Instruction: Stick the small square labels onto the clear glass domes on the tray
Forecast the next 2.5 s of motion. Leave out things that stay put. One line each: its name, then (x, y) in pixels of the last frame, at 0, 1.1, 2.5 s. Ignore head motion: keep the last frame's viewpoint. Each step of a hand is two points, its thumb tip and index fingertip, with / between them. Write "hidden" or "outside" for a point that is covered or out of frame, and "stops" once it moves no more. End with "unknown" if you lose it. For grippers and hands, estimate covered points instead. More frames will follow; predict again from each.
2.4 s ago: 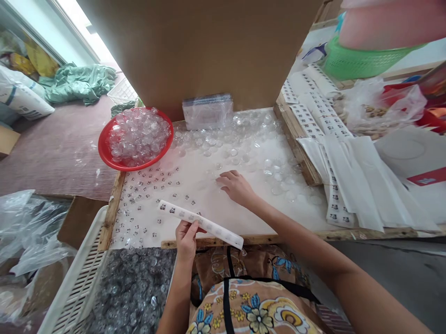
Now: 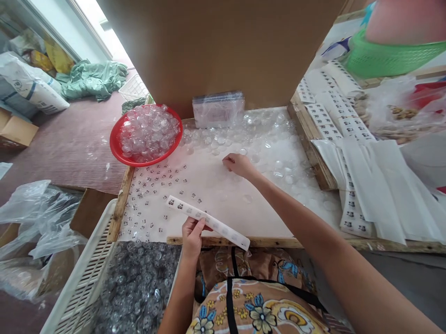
right hand: (226, 162)/(224, 165) (216, 172)/(212, 166) (215, 167)/(212, 162)

